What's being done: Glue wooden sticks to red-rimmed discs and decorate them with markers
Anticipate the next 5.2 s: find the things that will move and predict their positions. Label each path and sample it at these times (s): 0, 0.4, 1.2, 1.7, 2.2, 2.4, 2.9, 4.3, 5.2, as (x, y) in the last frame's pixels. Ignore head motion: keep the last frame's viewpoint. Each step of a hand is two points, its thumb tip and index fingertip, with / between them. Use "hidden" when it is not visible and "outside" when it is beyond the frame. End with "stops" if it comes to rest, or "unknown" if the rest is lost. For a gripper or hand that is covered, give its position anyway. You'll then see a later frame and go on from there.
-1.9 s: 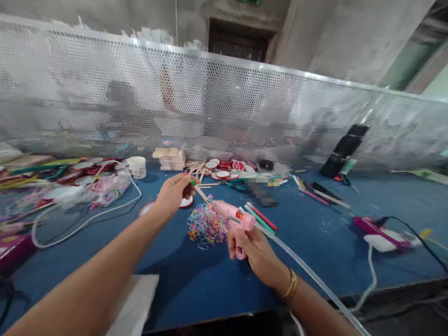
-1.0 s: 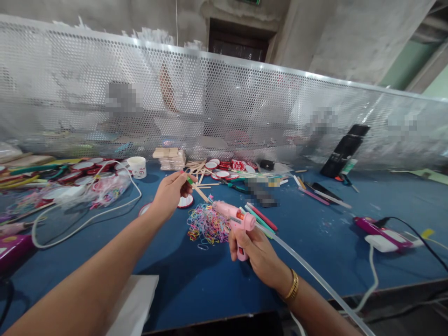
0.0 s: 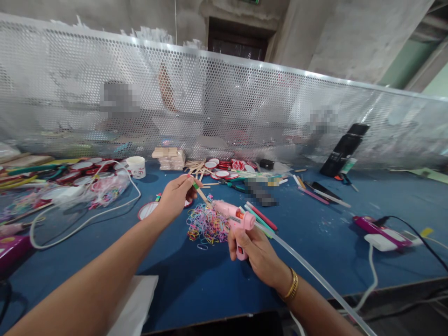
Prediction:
pink hot glue gun: (234, 215) (235, 214) (234, 215) (234, 214) (236, 213) (239, 214) (312, 234) (316, 253) (316, 253)
flat wooden stick with green tip: (202, 194) (201, 194) (204, 198) (205, 199) (204, 199) (204, 198) (205, 202) (205, 199) (202, 205)
left hand: (196, 179)/(201, 186) (196, 178)/(201, 186) (199, 180)/(205, 189) (201, 183)/(207, 192) (202, 183)/(207, 193) (201, 184)/(206, 192) (204, 185)/(206, 191) (203, 184)/(198, 187) (207, 189)/(199, 186)
right hand: (238, 227)/(233, 251) (238, 227)/(233, 253) (238, 228)/(232, 252) (237, 228)/(232, 251) (239, 225)/(233, 246) (242, 228)/(235, 244) (320, 249)/(308, 232) (308, 222)/(299, 216) (196, 181)/(199, 183)

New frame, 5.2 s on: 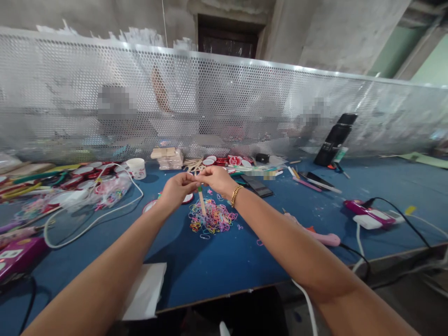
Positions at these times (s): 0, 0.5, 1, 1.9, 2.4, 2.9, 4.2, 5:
flat wooden stick with green tip: (202, 199) (213, 159) (194, 152) (208, 175) (209, 177) (213, 172) (201, 180) (201, 179)
red-rimmed white disc: (187, 198) (187, 198) (187, 198) (187, 194) (190, 198) (195, 196) (200, 192) (199, 192)
left hand: (205, 184)/(198, 182) (224, 202)/(218, 209) (240, 223)/(237, 227) (192, 201)/(180, 190) (191, 191)/(188, 190) (195, 192)/(192, 186) (200, 188)/(194, 185) (196, 187)/(193, 185)
right hand: (195, 178)/(198, 179) (228, 144)/(229, 150) (208, 134)/(208, 142) (220, 158)/(222, 164) (221, 159)/(222, 165) (227, 154)/(227, 160) (206, 167)/(208, 172) (206, 167)/(207, 171)

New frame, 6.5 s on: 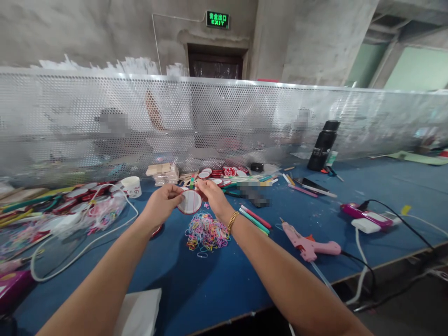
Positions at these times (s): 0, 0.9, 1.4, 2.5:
right hand: (199, 181)/(197, 188) (192, 199)/(194, 191) (190, 201)/(192, 192) (190, 203)/(193, 195)

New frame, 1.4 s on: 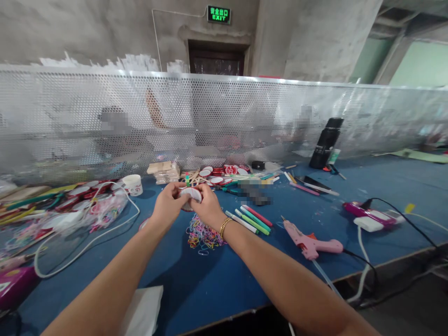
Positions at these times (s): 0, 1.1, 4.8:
red-rimmed white disc: (190, 197) (190, 199) (174, 220)
left hand: (191, 194)/(186, 185) (193, 195)/(188, 192) (169, 196)/(171, 194)
right hand: (190, 199)/(192, 190) (190, 200)/(194, 192) (240, 174)/(237, 176)

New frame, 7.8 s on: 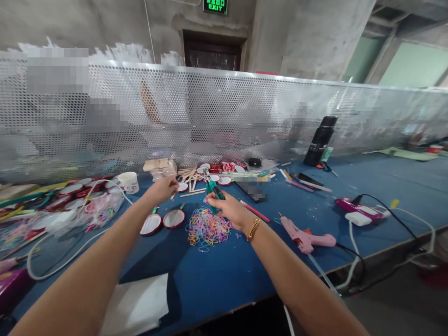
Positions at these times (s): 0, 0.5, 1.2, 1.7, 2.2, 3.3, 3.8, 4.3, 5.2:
thin wooden stick: (179, 185) (193, 174) (195, 177) (198, 178) (199, 178) (201, 179) (200, 179) stops
left hand: (182, 185)/(179, 188) (193, 174)/(188, 183) (195, 179)/(193, 186) (197, 182)/(194, 189) (200, 182)/(199, 185) stops
right hand: (207, 200)/(209, 200) (207, 206)/(206, 204) (207, 205)/(209, 204) (208, 213)/(208, 207) (209, 211)/(211, 206) (210, 216)/(206, 205) (211, 216)/(206, 204) (209, 215)/(207, 207) (212, 206)/(213, 196)

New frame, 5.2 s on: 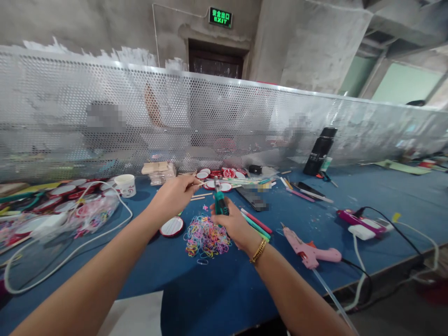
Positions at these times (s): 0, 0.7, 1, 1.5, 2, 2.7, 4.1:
teal-handled cutting pliers: (220, 202) (232, 195) (232, 196) (230, 198) (233, 196) (226, 199) (212, 203)
thin wooden stick: (200, 184) (217, 202) (216, 203) (214, 204) (163, 204) (161, 203) hidden
left hand: (200, 186)/(201, 190) (211, 203)/(214, 209) (213, 205)/(213, 209) (213, 207)/(213, 213) (172, 195)/(174, 188) (212, 211)/(210, 214) (205, 189)/(202, 202)
right hand: (214, 214)/(215, 204) (219, 200)/(223, 196) (219, 202)/(223, 197) (217, 203)/(222, 197) (219, 200)/(223, 195) (211, 203)/(217, 201) (209, 192)/(202, 189)

